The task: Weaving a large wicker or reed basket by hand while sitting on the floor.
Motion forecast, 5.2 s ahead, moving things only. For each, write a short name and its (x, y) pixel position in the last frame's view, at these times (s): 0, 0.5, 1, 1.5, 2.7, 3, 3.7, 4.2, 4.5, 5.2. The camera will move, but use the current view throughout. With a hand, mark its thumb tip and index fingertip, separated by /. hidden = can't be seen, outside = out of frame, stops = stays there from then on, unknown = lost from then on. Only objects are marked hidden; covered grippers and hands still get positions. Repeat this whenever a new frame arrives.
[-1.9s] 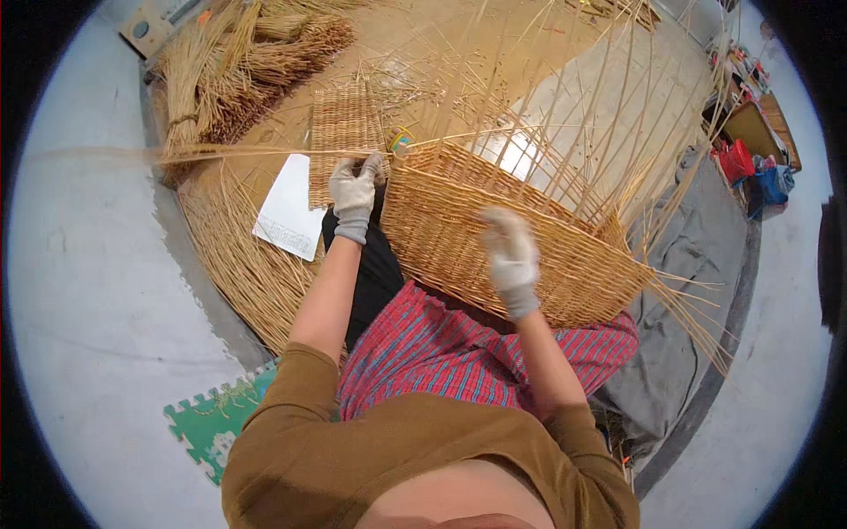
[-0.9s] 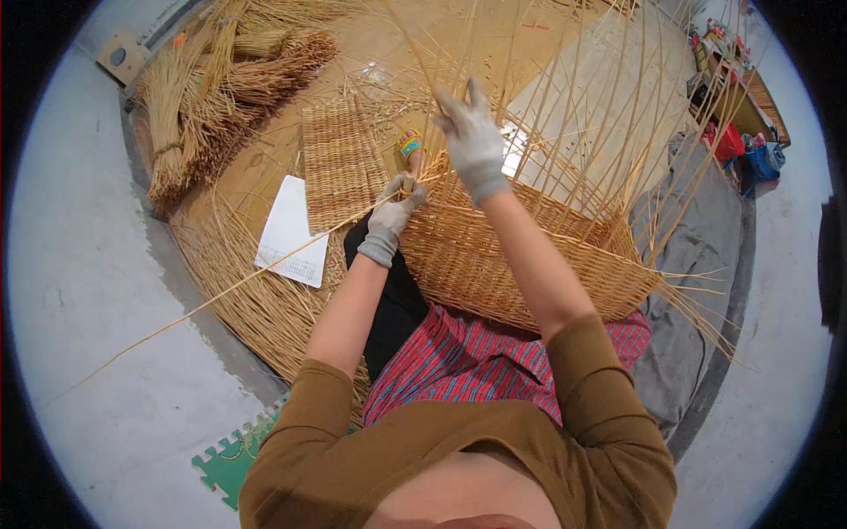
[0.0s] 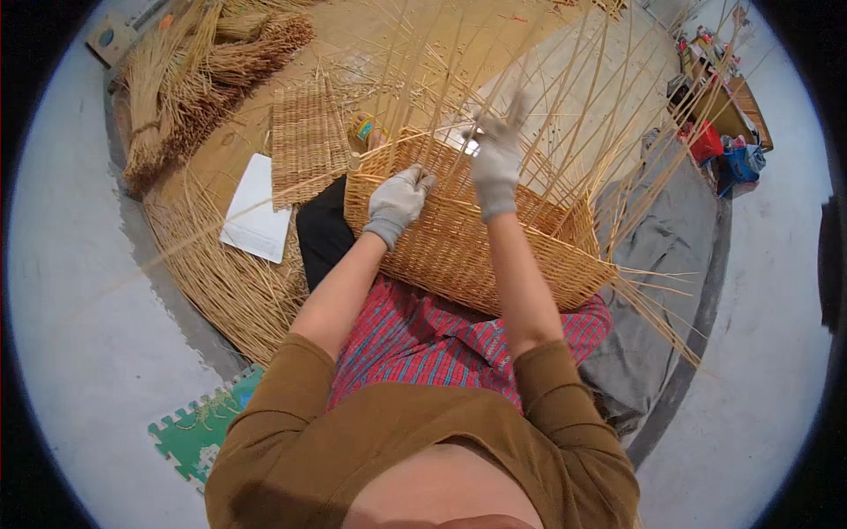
large rectangular wicker basket: (476, 225) (475, 221) (477, 229) (480, 231) (431, 225) (436, 224) (449, 222) (451, 218) (460, 221) (465, 217)
left hand: (434, 182)/(423, 176) (485, 192)/(479, 191) (512, 237)/(536, 214) (555, 253)/(577, 231) (362, 166)/(359, 152) (377, 180)/(363, 161) (375, 163)/(369, 148) (414, 174)/(411, 173) (435, 172)/(413, 183) (479, 226)/(510, 206)
right hand: (485, 133)/(515, 96) (526, 151)/(561, 121) (598, 207)/(608, 190) (642, 249)/(655, 235) (412, 100)/(455, 77) (410, 97)/(417, 83) (483, 186)/(474, 185) (494, 166)/(493, 153) (474, 212)/(467, 207) (552, 231)/(561, 221)

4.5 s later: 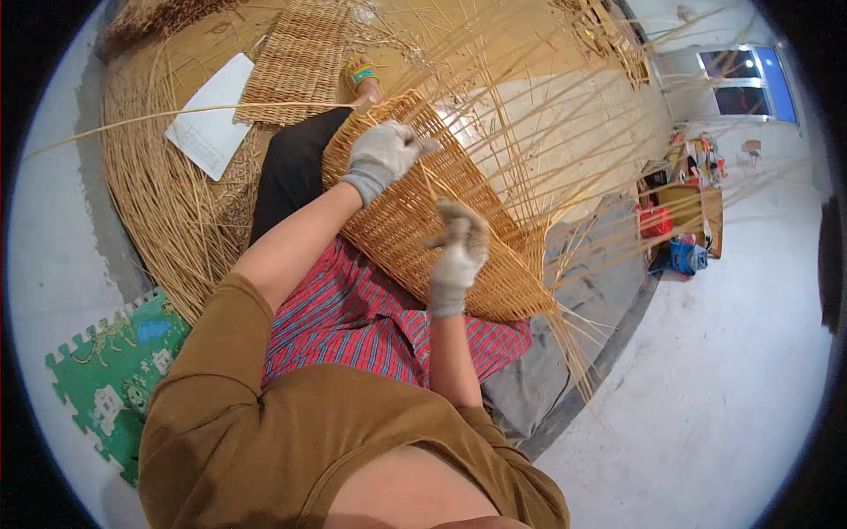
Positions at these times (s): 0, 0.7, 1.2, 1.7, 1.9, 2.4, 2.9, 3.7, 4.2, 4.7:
large rectangular wicker basket: (437, 214) (442, 212) (452, 226) (457, 229) (453, 230) (440, 212) (439, 218) (433, 213) (428, 211) (436, 214)
left hand: (435, 157)/(407, 157) (452, 225)/(491, 220) (454, 228)/(480, 220) (485, 259)/(524, 259) (480, 259)/(514, 254) (526, 296)/(543, 290) (368, 122)/(348, 69) (400, 120)/(394, 110) (416, 185)/(450, 162) (445, 211)/(478, 201)
right hand: (462, 214)/(456, 206) (516, 258)/(527, 252) (491, 250)/(505, 233) (541, 266)/(560, 260) (575, 278)/(596, 279) (552, 301)/(567, 292) (353, 155)/(364, 106) (458, 75)/(470, 54) (486, 129)/(522, 106) (527, 207)/(553, 183)

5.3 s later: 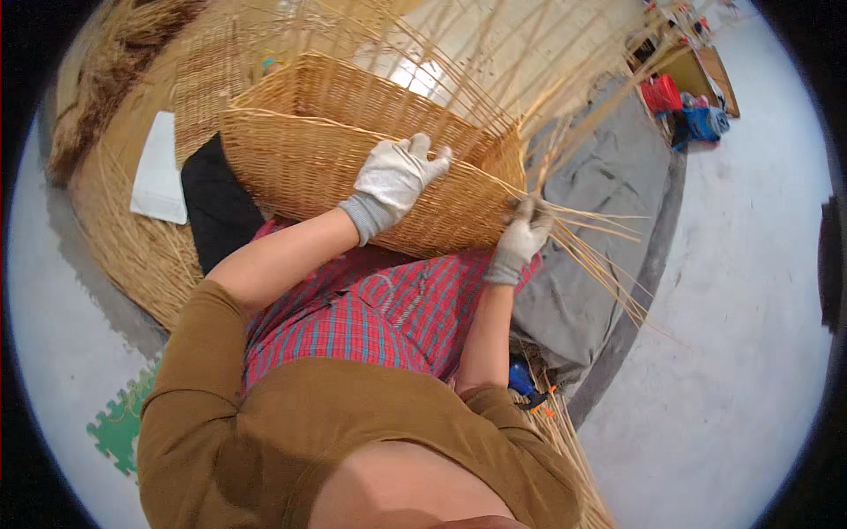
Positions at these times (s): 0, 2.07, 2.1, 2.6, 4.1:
large rectangular wicker basket: (377, 156) (483, 115) (490, 108) (457, 58) (410, 98)
left hand: (421, 165)/(454, 147) (479, 66)/(485, 30) (479, 38)/(483, 7) (361, 63)/(329, 17) (508, 118)/(531, 77)
right hand: (523, 198)/(529, 194) (554, 225)/(540, 195) (555, 219)/(541, 190) (455, 147)/(434, 138) (568, 107)/(561, 122)

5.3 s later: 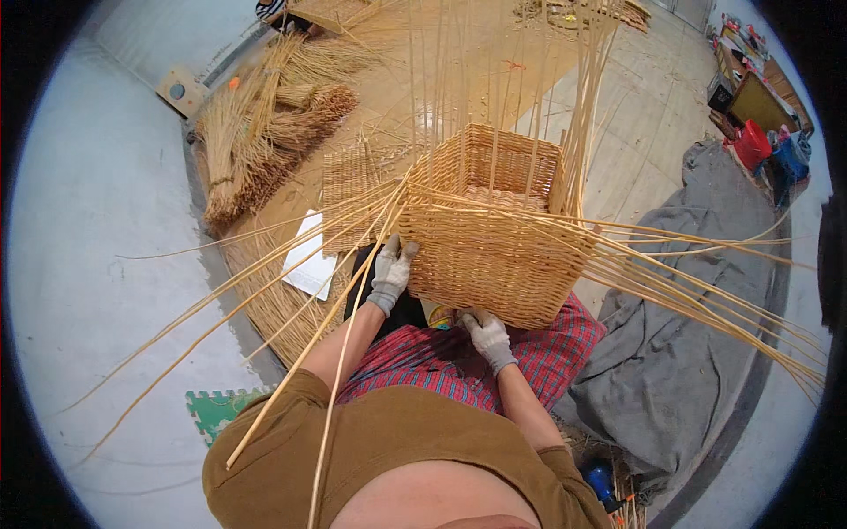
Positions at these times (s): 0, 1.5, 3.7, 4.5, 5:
left hand: (415, 246)/(401, 232) (415, 217)/(401, 203) (522, 222)/(520, 215) (553, 253)/(581, 223) (520, 258)/(535, 237)
right hand: (465, 318)/(465, 314) (431, 251)/(438, 221) (571, 215)/(575, 206) (616, 211)/(628, 197) (619, 255)/(631, 236)

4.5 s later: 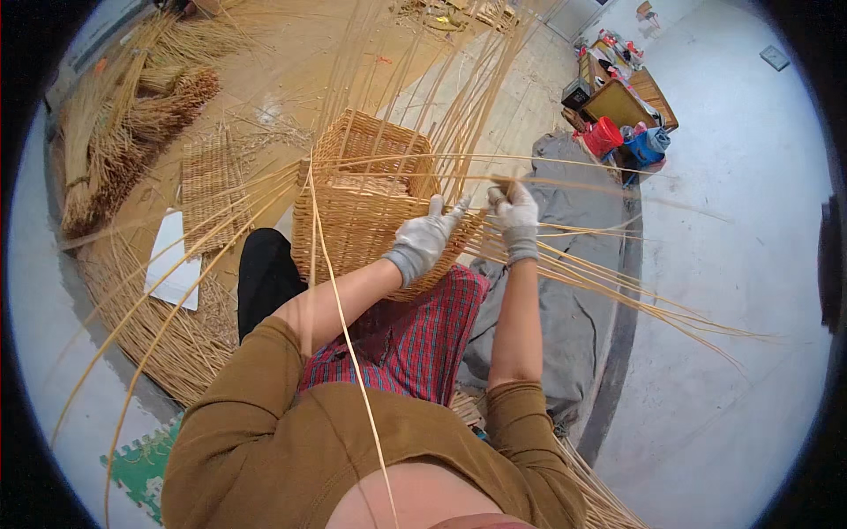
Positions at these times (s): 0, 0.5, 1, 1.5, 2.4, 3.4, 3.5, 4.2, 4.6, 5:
left hand: (438, 226)/(463, 197) (411, 231)/(427, 210) (296, 200)/(295, 182) (335, 204)/(329, 163) (332, 182)/(314, 155) (377, 192)/(367, 190) (385, 187)/(382, 177) (429, 192)/(417, 188) (424, 196)/(412, 183) (440, 228)/(452, 204)
right hand: (493, 186)/(503, 175) (496, 223)/(505, 207) (283, 261)/(267, 241) (422, 211)/(417, 206) (402, 155)/(418, 139) (470, 215)/(471, 206) (486, 227)/(484, 222) (493, 232)/(513, 208) (518, 233)/(503, 234) (505, 211)/(507, 209)

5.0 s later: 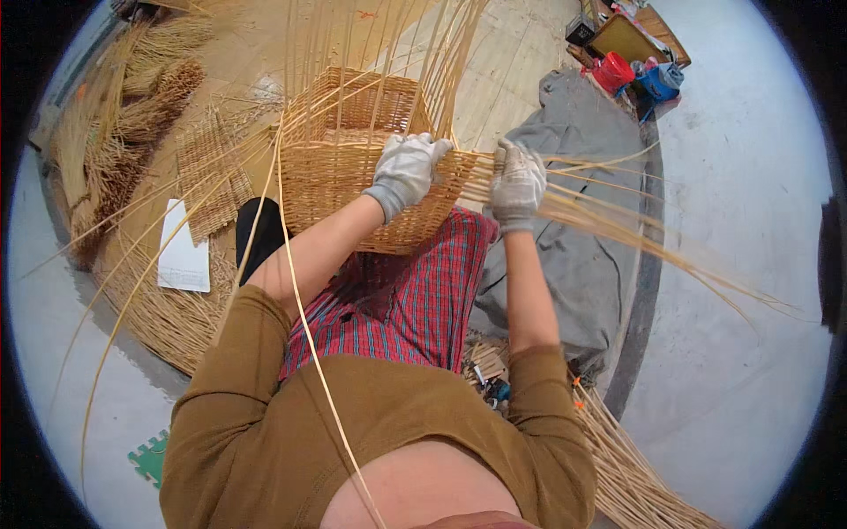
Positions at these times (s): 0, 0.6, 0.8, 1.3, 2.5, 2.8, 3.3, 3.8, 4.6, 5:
left hand: (436, 170)/(446, 144) (328, 191)/(325, 167) (288, 180)/(281, 148) (288, 183)/(275, 142) (316, 181)/(329, 138) (332, 170)/(333, 133) (390, 131)/(382, 129) (438, 159)/(459, 145) (414, 134)/(420, 135) (497, 148)/(507, 120)
right hand: (504, 145)/(505, 143) (439, 161)/(440, 146) (311, 102)/(347, 93) (295, 73)/(304, 72) (425, 162)/(434, 155) (350, 115)/(352, 117) (423, 86)/(442, 58) (534, 122)/(532, 117) (467, 151)/(492, 123) (473, 148)/(483, 144)

